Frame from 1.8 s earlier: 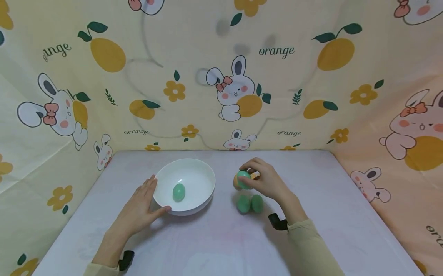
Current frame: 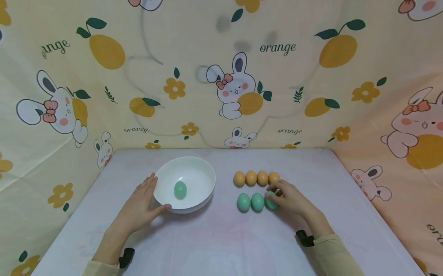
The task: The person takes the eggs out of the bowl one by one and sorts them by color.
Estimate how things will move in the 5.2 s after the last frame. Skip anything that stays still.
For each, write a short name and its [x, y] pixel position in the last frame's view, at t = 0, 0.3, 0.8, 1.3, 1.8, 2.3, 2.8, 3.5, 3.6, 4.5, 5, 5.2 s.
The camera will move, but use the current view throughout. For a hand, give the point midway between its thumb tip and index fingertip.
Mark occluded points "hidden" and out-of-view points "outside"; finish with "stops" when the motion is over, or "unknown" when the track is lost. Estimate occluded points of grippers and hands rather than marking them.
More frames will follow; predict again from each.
right hand: [271, 193] [270, 193] [269, 194] [269, 193] [269, 187] [252, 177] [230, 172] [204, 174] [201, 175] [183, 184] [182, 188] [181, 189]

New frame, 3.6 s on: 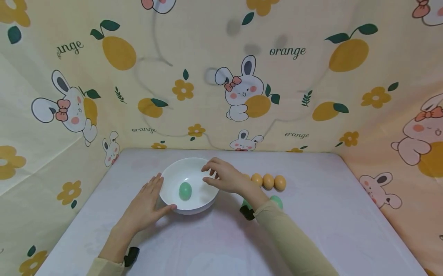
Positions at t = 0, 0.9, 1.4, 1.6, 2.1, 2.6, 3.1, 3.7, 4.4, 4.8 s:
green egg: [186, 191] [186, 191] [185, 191] [185, 191] [186, 192] [187, 192] [187, 189] [194, 184] [207, 178] [219, 175]
right hand: [207, 176] [189, 185] [187, 189] [187, 190] [188, 191] [189, 193] [189, 190] [197, 186] [211, 179] [223, 175]

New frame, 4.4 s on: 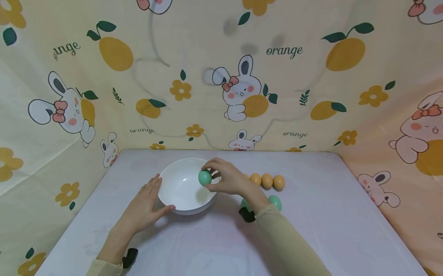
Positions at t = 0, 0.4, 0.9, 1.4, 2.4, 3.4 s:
green egg: [205, 178] [217, 175] [237, 174] [254, 178] [281, 187] [288, 203]
right hand: [209, 179] [221, 175] [241, 175] [257, 179] [284, 187] [291, 203]

